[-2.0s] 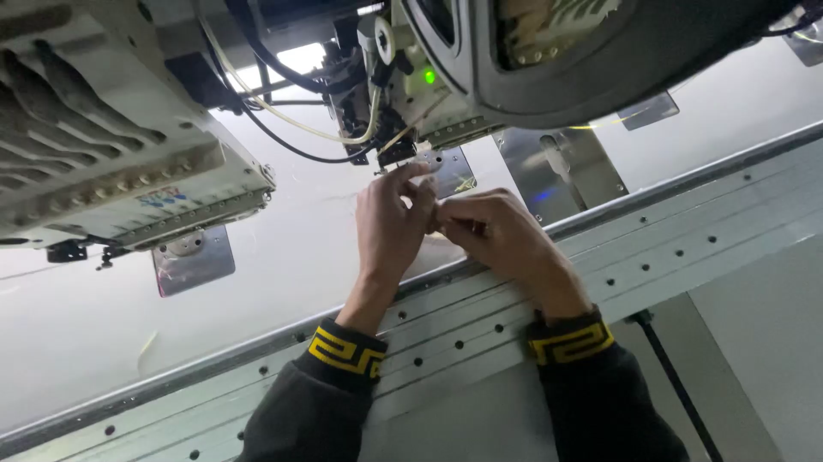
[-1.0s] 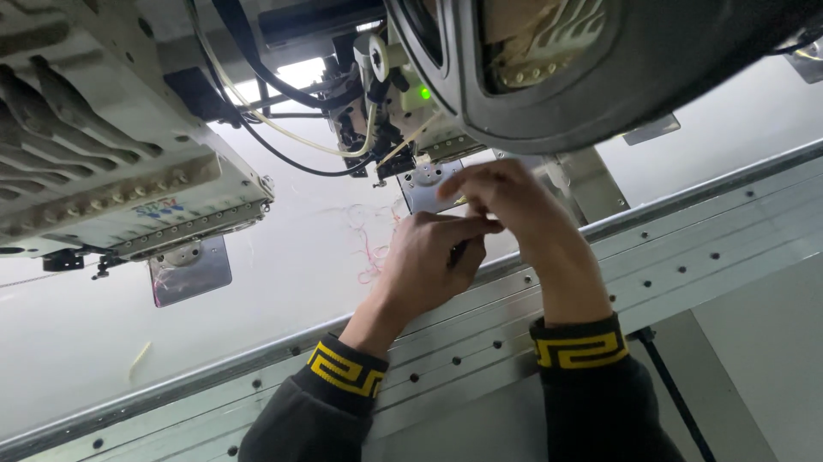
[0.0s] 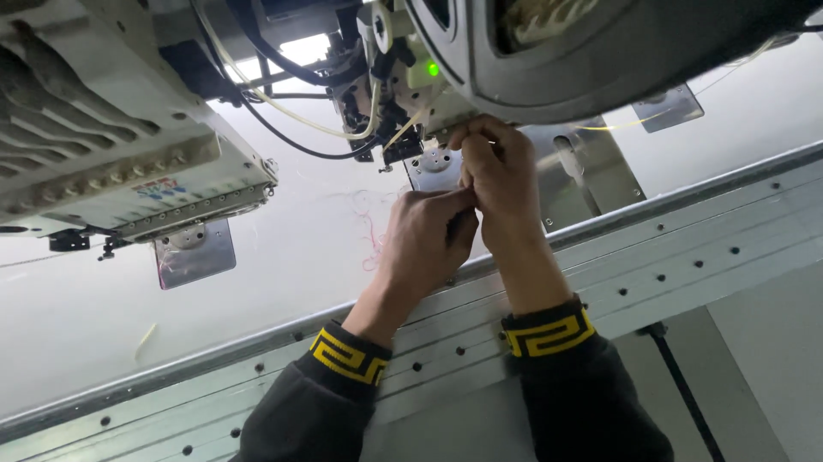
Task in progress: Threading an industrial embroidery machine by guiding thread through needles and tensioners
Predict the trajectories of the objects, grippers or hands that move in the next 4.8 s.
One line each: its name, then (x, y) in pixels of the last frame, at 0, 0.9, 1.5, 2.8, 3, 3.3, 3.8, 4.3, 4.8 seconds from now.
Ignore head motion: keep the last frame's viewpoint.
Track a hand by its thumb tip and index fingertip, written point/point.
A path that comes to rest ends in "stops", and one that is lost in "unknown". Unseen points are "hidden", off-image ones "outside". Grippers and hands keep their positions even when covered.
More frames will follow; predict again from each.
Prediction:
left hand: (475, 212)/(477, 215) (445, 206)/(461, 204) (451, 210)/(467, 208) (527, 177)/(541, 169) (549, 197)/(559, 193) (556, 218)/(570, 217) (540, 209)/(566, 207) (536, 207)/(554, 207) (482, 161)/(490, 155)
right hand: (467, 145)/(454, 143) (514, 141)/(501, 144) (517, 125)/(514, 130) (565, 142)/(544, 134) (537, 142)/(512, 138) (546, 139)/(513, 142) (547, 113)/(533, 120) (532, 119)/(521, 115) (544, 124)/(525, 120)

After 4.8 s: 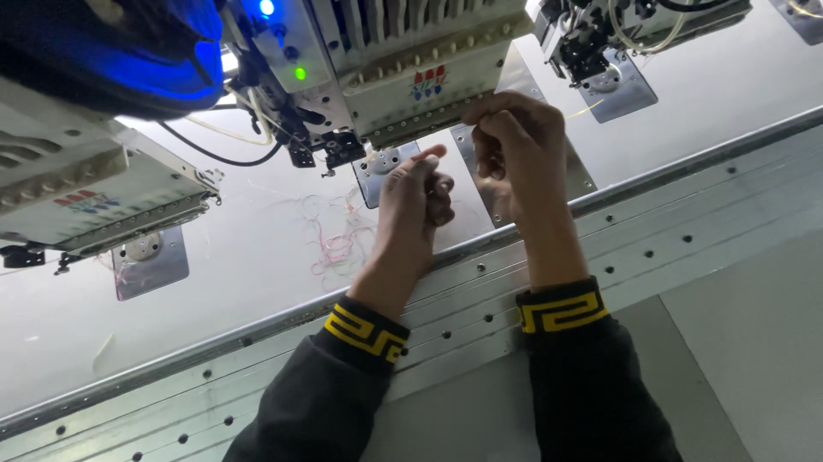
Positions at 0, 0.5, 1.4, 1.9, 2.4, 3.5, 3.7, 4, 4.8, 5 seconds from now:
left hand: (432, 160)/(444, 154) (430, 134)/(444, 128) (446, 160)/(454, 153) (454, 199)/(467, 198) (486, 224)/(490, 210) (450, 176)/(446, 189) (469, 210)/(467, 213) (483, 229)/(468, 229) (403, 160)/(396, 169) (386, 155)/(381, 158)
right hand: (483, 121)/(466, 117) (487, 120)/(473, 116) (483, 118)/(470, 115) (468, 138)/(457, 141) (452, 153)/(443, 145) (441, 147)/(433, 140) (442, 150)/(436, 144) (432, 159)/(429, 157) (439, 166)/(434, 177) (436, 170)/(435, 181)

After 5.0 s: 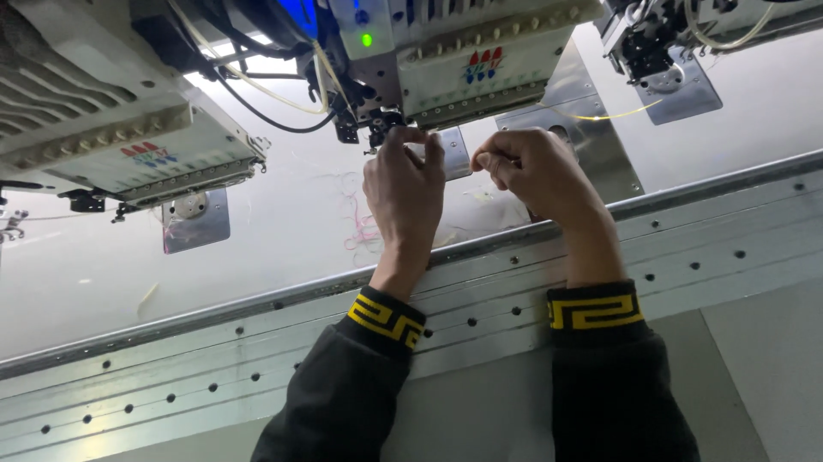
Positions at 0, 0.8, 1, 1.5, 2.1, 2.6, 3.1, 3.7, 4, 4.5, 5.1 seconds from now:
thin embroidery thread ends: hidden (490, 173) (490, 184) (528, 200) (537, 192) stops
left hand: (433, 140)/(427, 142) (487, 160)/(495, 150) (482, 169)/(502, 168) (500, 210)/(519, 211) (499, 208)/(532, 204) (496, 210)/(530, 206) (507, 207)/(538, 202) (503, 205)/(530, 193) (500, 207)/(523, 195) (510, 208)/(526, 199) (515, 214)/(526, 208)
right hand: (482, 160)/(479, 171) (507, 201)/(487, 206) (523, 191)/(514, 207) (503, 133)/(491, 125) (515, 126)/(497, 124) (512, 146)/(495, 153) (514, 137)/(494, 149) (514, 115)/(497, 118) (506, 122)/(492, 113) (500, 134)/(502, 146) (509, 121)/(491, 131)

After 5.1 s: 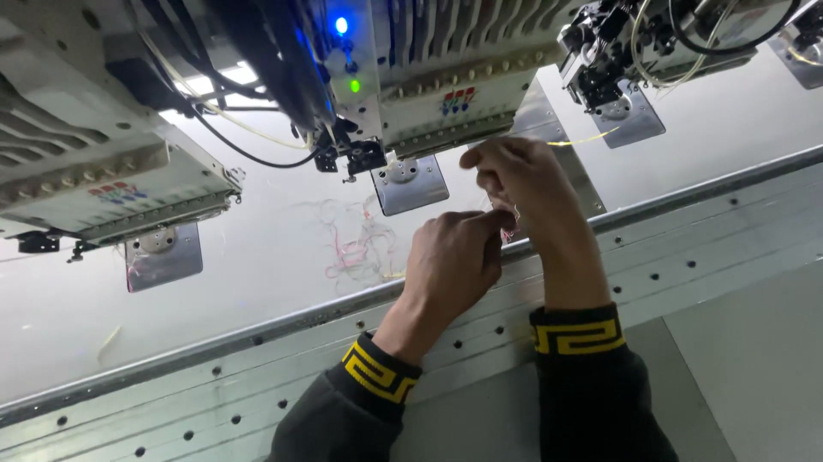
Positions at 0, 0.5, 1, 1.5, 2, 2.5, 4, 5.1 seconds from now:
tangle of pink and multicolored thread scraps: (356, 250) (356, 250) (356, 250) (356, 250) (356, 250) (356, 250) (356, 250) (385, 251)
left hand: (492, 241)/(502, 234) (487, 240)/(495, 231) (480, 241)/(489, 237) (483, 236)/(492, 233) (496, 244)/(485, 252) (492, 247)/(493, 255) (482, 239)/(475, 246) (336, 240)/(311, 187)
right hand: (481, 153)/(465, 162) (480, 148)/(459, 148) (482, 151)/(466, 149) (470, 150)/(454, 143) (460, 172)/(450, 157) (463, 159)/(439, 163) (446, 157)/(432, 136) (475, 237)/(441, 178)

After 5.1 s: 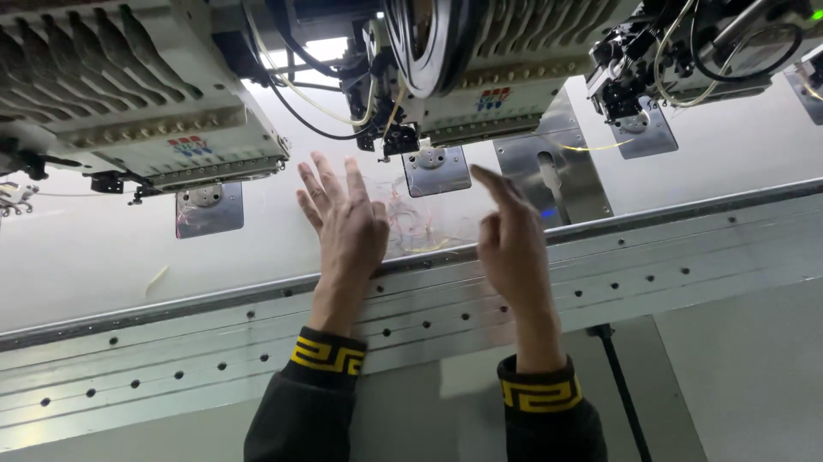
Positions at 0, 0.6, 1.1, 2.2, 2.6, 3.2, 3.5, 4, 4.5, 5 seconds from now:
tangle of pink and multicolored thread scraps: (409, 228) (421, 229) (385, 241) (198, 272) (221, 268) (229, 266) (242, 260) (234, 265) (253, 243) (430, 237)
left hand: (367, 213)/(350, 162) (365, 229)/(361, 195) (361, 251)/(360, 221) (157, 295)/(151, 274) (185, 288)/(184, 257) (225, 278)/(225, 267) (230, 279)/(225, 266) (227, 260)/(230, 278) (243, 240)/(255, 256) (425, 241)/(425, 243)
right hand: (497, 221)/(474, 165) (484, 210)/(465, 187) (414, 234)/(399, 195) (217, 276)/(223, 252) (270, 260)/(253, 237) (251, 262)/(230, 254) (263, 270)/(260, 261) (249, 289)/(232, 261) (294, 254)/(283, 202) (485, 248)/(482, 215)

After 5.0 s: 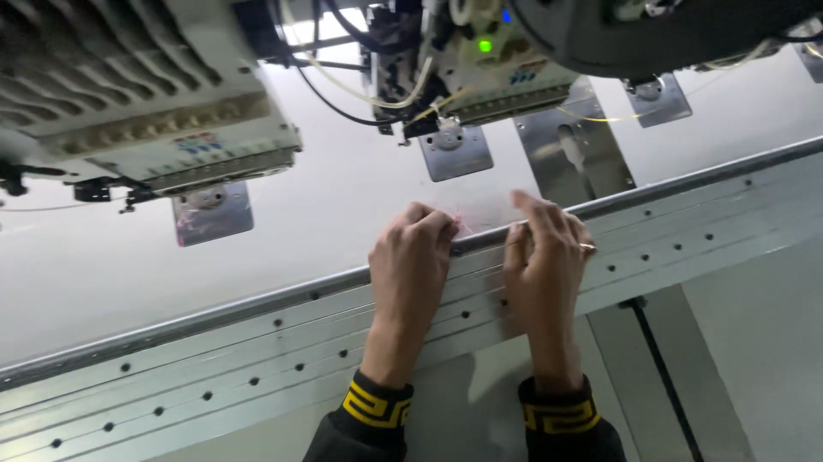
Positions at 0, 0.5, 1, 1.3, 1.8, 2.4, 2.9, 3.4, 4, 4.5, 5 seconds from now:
tangle of pink and multicolored thread scraps: (459, 223) (471, 201) (465, 204) (464, 205) (493, 192) (464, 200) (481, 200) (473, 326) outside hidden hidden
left hand: (455, 228)/(454, 230) (463, 203)/(467, 205) (458, 211)/(455, 211) (464, 222)/(459, 223) (490, 195)/(490, 191) (462, 201)/(464, 198) (476, 203)/(481, 198) (488, 324)/(495, 359) outside unknown
right hand: (519, 231)/(514, 197) (523, 234)/(532, 167) (517, 238)/(537, 176) (475, 260)/(487, 181) (504, 233)/(510, 190) (464, 243)/(463, 232) (501, 210)/(492, 215) (482, 347)/(481, 311) outside unknown

